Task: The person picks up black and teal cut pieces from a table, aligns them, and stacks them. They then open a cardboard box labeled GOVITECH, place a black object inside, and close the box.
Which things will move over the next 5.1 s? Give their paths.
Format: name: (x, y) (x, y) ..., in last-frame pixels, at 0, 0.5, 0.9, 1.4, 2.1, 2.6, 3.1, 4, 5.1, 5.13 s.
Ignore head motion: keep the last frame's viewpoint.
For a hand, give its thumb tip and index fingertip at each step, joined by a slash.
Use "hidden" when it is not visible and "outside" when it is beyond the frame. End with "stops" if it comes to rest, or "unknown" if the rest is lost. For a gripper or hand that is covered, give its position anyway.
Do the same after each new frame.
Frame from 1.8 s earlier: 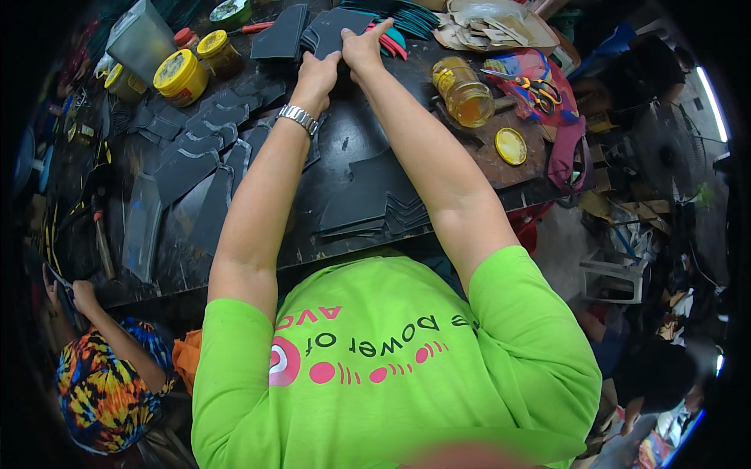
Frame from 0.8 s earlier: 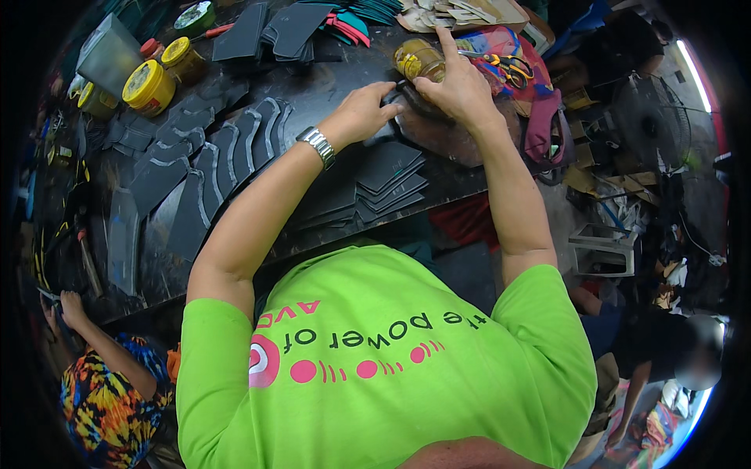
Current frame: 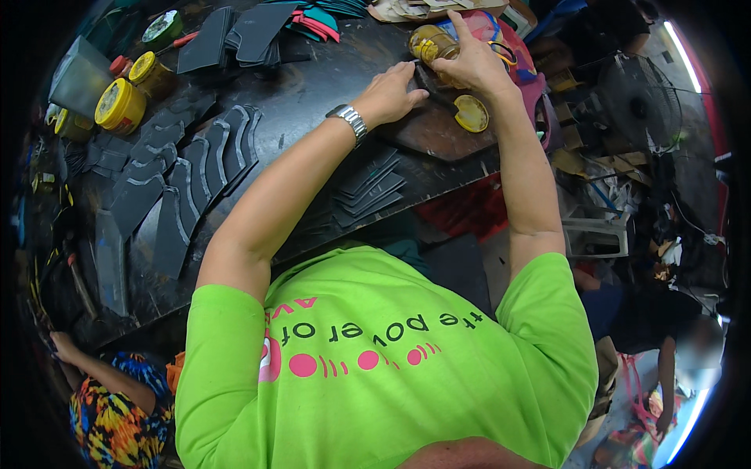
clear jar of amber glue: (437, 49) (448, 57) (458, 62) stops
pink zippered pouch: (535, 103) (535, 103) (535, 103) (535, 103) (535, 103) (535, 103) (535, 103) (545, 125) (588, 140) (586, 140)
dark square stool: (453, 270) (453, 270) (453, 270) (453, 270) (448, 274) (465, 258) (464, 263) hidden hidden hidden
left hand: (424, 93)/(411, 64) (375, 136)/(386, 84) (390, 146)/(404, 96) (396, 237)/(409, 177) (258, 326)/(255, 327) (264, 325)/(260, 328) (259, 321)/(253, 324) (477, 177)/(484, 161) (546, 113)/(541, 99) (550, 110)/(547, 96)
right hand: (436, 63)/(451, 12) (472, 65)/(510, 33) (528, 170)/(495, 154) (456, 222)/(463, 222) (420, 238)/(425, 230) (427, 246)/(430, 239) (474, 203)/(477, 194) (500, 80)/(502, 68) (550, 126)/(563, 88) (546, 128)/(560, 90)

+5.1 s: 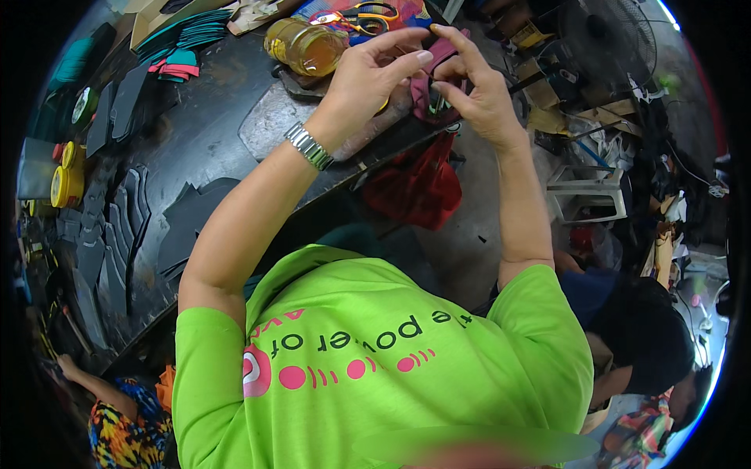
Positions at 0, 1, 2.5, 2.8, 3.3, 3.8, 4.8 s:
pink zippered pouch: (437, 84) (447, 67) (439, 70) (446, 68) (438, 67) stops
teal and black cut piece: (191, 213) (191, 213) (191, 213) (191, 213) (191, 213) (195, 217) (182, 196)
left hand: (424, 59)/(427, 43) (437, 116)/(451, 92) (448, 34)/(436, 30) (462, 32)/(459, 26) (185, 209)/(178, 195) (202, 223)/(177, 198) (175, 179)/(183, 162)
right hand: (442, 85)/(439, 28) (464, 66)/(476, 34) (431, 96)/(448, 60) (422, 101)/(458, 66) (328, 146)/(306, 130) (242, 205)/(209, 170) (358, 86)/(347, 53)

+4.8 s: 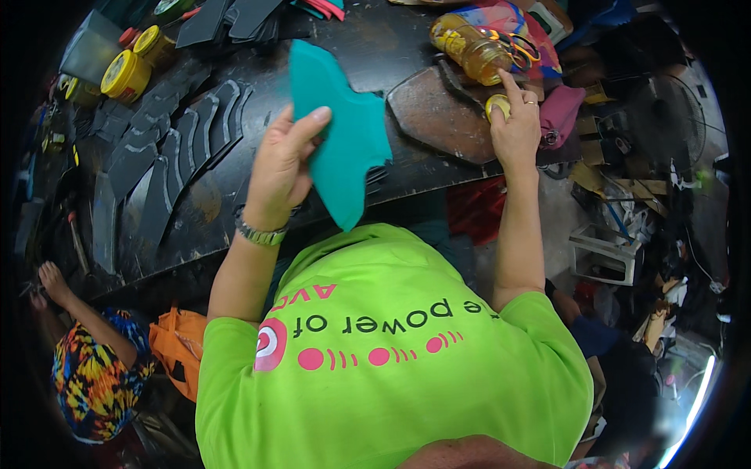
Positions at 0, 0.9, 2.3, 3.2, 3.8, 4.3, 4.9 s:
teal and black cut piece: (340, 132) (368, 175) (342, 149) (369, 129) (360, 126) (355, 124) (351, 112)
left hand: (322, 111)/(332, 97) (376, 162)/(376, 114) (328, 128)/(345, 99) (379, 164)/(388, 143) (369, 149)/(383, 131) (357, 140)/(373, 119) (347, 123)/(362, 109)
right hand: (498, 105)/(500, 73) (419, 127)/(390, 93) (408, 166)/(395, 161) (491, 107)/(488, 78) (424, 140)/(410, 107) (411, 146)/(389, 121) (409, 167)/(384, 166)

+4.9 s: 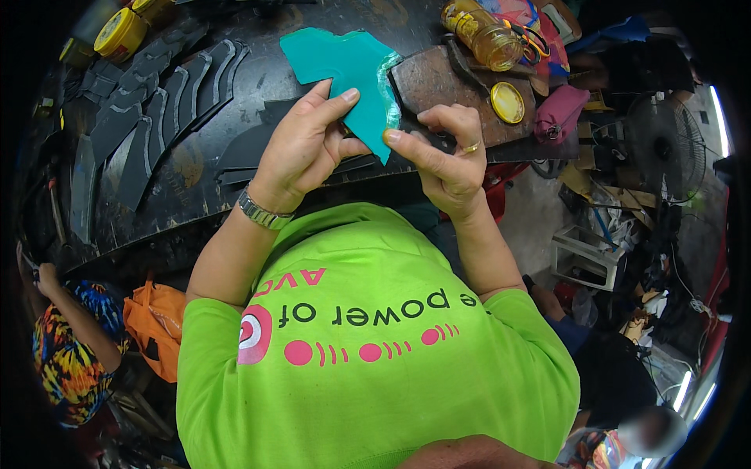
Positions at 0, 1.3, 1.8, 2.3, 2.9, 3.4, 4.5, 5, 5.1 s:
teal and black cut piece: (356, 76) (398, 14) stops
teal and black cut piece: (252, 143) (252, 143) (318, 137) (348, 89) (351, 165) (352, 162) (348, 133) (348, 124) (347, 126)
left hand: (349, 88)/(366, 77) (313, 145)/(313, 97) (322, 155)/(324, 107) (314, 87)/(315, 70) (364, 140)/(364, 79) (365, 136)/(368, 80) (340, 108)/(368, 77) (343, 99)/(336, 51) (342, 103)/(333, 54)
right hand: (410, 142)/(386, 136) (492, 96)/(497, 60) (500, 103)/(501, 69) (378, 118)/(448, 39) (407, 97)/(390, 58) (408, 117)/(398, 79) (395, 160)/(375, 164) (408, 145)/(379, 117) (407, 147)/(381, 124)

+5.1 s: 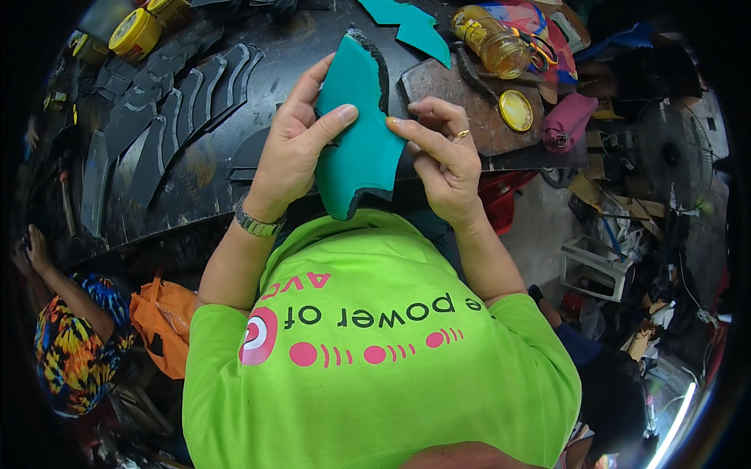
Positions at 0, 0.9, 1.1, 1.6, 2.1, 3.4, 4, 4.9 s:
teal and black cut piece: (357, 129) (348, 118) (358, 119) (370, 102) (377, 98) (367, 86) (361, 43) (393, 28)
left hand: (353, 108)/(345, 60) (336, 90)/(322, 52) (347, 109)/(350, 81) (365, 140)/(372, 112) (382, 133)/(385, 108) (367, 103)/(378, 88) (355, 51)/(366, 49) (371, 102)/(360, 74)
right hand: (417, 153)/(391, 129) (416, 139)/(452, 73) (399, 150)/(441, 72) (515, 98)/(518, 70) (507, 105)/(498, 72) (419, 148)/(406, 120) (449, 144)/(448, 130) (502, 102)/(514, 72)

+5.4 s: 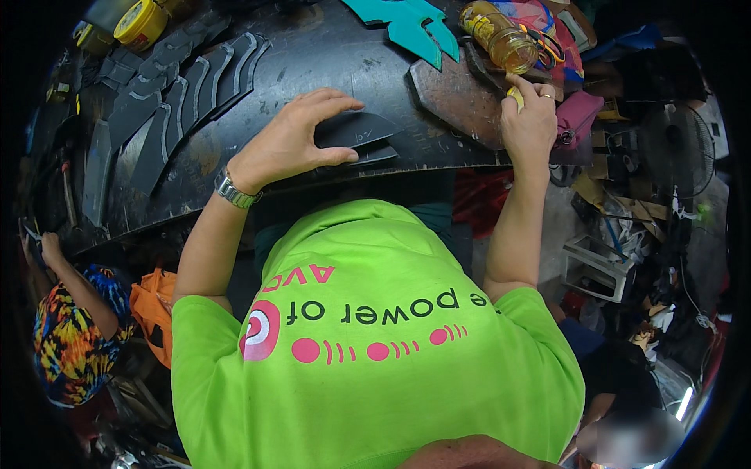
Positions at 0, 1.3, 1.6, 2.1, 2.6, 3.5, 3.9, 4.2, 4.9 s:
teal and black cut piece: (346, 129) (377, 142) (372, 141) (360, 134) (377, 112) (382, 84) (384, 84) (382, 86) (372, 74)
left hand: (349, 153)/(356, 106) (358, 97)/(376, 73) (351, 89)/(373, 69) (362, 95)/(382, 79) (339, 72)/(348, 49) (384, 120)/(390, 98) (387, 115)/(393, 94) (384, 113)/(392, 91) (366, 94)/(377, 78)
right hand: (512, 98)/(515, 71) (425, 125)/(413, 80) (411, 138)/(390, 112) (406, 143)/(375, 141) (402, 142)/(453, 63) (507, 94)/(508, 68) (441, 124)/(436, 69) (424, 127)/(420, 72) (421, 144)/(395, 131)

